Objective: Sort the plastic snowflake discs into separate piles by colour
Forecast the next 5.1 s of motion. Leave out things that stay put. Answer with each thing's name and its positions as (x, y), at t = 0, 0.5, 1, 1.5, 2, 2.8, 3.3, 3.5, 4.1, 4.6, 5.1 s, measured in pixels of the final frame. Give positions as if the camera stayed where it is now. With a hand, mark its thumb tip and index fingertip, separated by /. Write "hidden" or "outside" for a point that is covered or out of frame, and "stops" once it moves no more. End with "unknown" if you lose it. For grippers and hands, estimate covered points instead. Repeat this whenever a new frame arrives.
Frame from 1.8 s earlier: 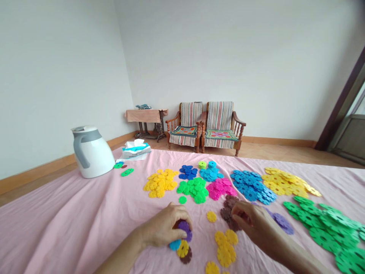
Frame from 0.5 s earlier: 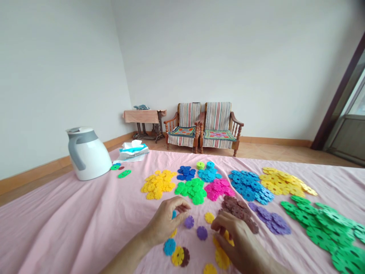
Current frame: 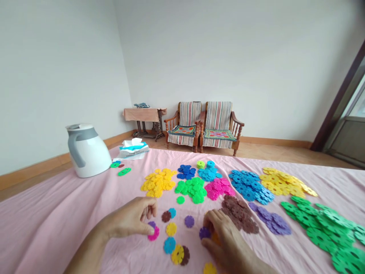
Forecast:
purple snowflake disc: (189, 221) (189, 221) (189, 221) (191, 222) (253, 210) hidden hidden hidden hidden hidden hidden
purple snowflake disc: (152, 225) (158, 218) (179, 219) (189, 219) (250, 206) hidden hidden hidden hidden hidden hidden
brown snowflake disc: (166, 217) (166, 217) (166, 217) (166, 217) (166, 217) (166, 217) (167, 216) (179, 210) hidden hidden hidden
yellow snowflake disc: (177, 254) (177, 254) (177, 254) (177, 254) (177, 254) (177, 254) (177, 254) (177, 254) (177, 254) (177, 254) (184, 244)
left hand: (151, 231)/(153, 221) (159, 220)/(156, 217) (179, 219)/(182, 216) (189, 226)/(191, 221) (252, 209)/(253, 207) (179, 209)/(181, 209) (165, 221)/(165, 212) (178, 214)/(175, 207) (206, 203)/(206, 200) outside/(185, 246) (192, 260)/(188, 244)
right hand: (212, 242)/(207, 235) (256, 205)/(259, 212) (241, 216)/(246, 230) (239, 220)/(246, 235) (280, 191)/(282, 203) (260, 202)/(262, 210) (257, 205)/(261, 214) (258, 204)/(260, 212) (259, 204)/(263, 215) stops

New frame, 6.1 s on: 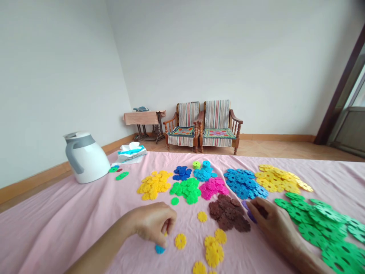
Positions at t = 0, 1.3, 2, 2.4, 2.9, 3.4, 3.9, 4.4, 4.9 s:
yellow snowflake disc: (202, 217) (202, 217) (202, 217) (202, 217) (202, 217) (202, 217) (202, 217) (201, 218) (156, 178)
left hand: (163, 247)/(167, 238) (161, 249)/(165, 242) (195, 176)/(196, 174) (169, 206)/(170, 202) (166, 218)/(168, 210) (199, 181)/(198, 179) (198, 199)/(199, 196) (201, 227)/(202, 217) (158, 179)/(158, 176)

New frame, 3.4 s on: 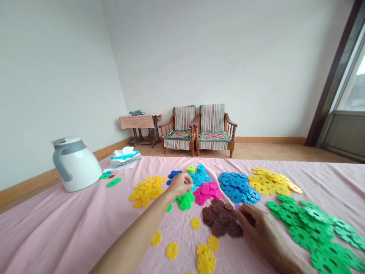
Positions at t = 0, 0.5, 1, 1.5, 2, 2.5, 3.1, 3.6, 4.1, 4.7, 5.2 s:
yellow snowflake disc: (196, 223) (196, 223) (195, 225) (149, 184) hidden hidden hidden hidden hidden hidden hidden
bunch of yellow snowflake discs: (206, 260) (206, 260) (206, 260) (206, 260) (206, 261) (200, 250) (174, 219) (148, 185) hidden hidden hidden
yellow snowflake disc: hidden hidden hidden hidden hidden hidden (186, 238) (186, 238) (188, 236) (183, 233) (152, 186)
left hand: (192, 186)/(191, 184) (191, 205)/(192, 202) (194, 235)/(195, 224) (151, 185)/(151, 182) (207, 269)/(205, 246) (197, 256)/(200, 247) (173, 219)/(172, 215) (152, 185)/(152, 184) (188, 251)/(193, 239) (182, 240)/(181, 232) (156, 186)/(156, 181)

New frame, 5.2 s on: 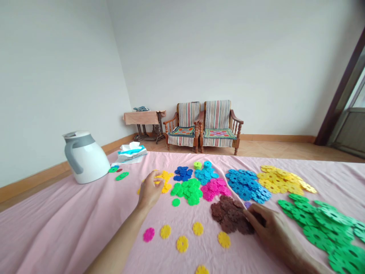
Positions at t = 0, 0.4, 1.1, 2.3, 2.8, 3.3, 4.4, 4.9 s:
yellow snowflake disc: (198, 228) (197, 227) (195, 224) (155, 176) hidden hidden hidden hidden
yellow snowflake disc: (224, 240) (225, 241) (194, 221) (153, 173) hidden hidden hidden hidden
left hand: (164, 181)/(164, 176) (225, 250)/(233, 238) (191, 235)/(199, 222) (158, 177)/(156, 172) (173, 257)/(181, 238) (180, 262)/(185, 242) (185, 202)/(186, 204) outside/(219, 269)

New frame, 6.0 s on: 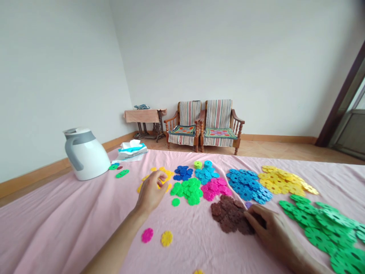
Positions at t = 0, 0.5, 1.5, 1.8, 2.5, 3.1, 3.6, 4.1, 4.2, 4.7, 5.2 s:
pink snowflake disc: (147, 235) (147, 235) (147, 235) (147, 235) (147, 235) (147, 235) (147, 235) (148, 234) (148, 234) (189, 206) hidden
left hand: (168, 184)/(168, 182) outside (161, 188)/(162, 188) (163, 237)/(166, 223) (163, 246)/(164, 233) (159, 194)/(158, 195) (153, 215)/(147, 214) (144, 243)/(146, 231) (143, 242)/(146, 231) (192, 208)/(190, 203) (187, 202)/(193, 205)

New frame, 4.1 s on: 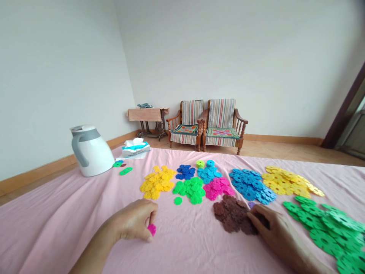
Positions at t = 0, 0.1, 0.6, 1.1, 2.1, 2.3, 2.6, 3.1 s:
pink snowflake disc: (152, 230) (152, 230) (192, 204) hidden hidden hidden hidden hidden
left hand: (147, 239)/(150, 227) (146, 237)/(149, 227) (195, 206)/(192, 202) (190, 200)/(196, 203) (194, 223)/(194, 235) stops
right hand: (249, 215)/(254, 225) (249, 215)/(254, 225) (248, 215)/(253, 225) (249, 214)/(252, 223) (240, 230)/(230, 214) stops

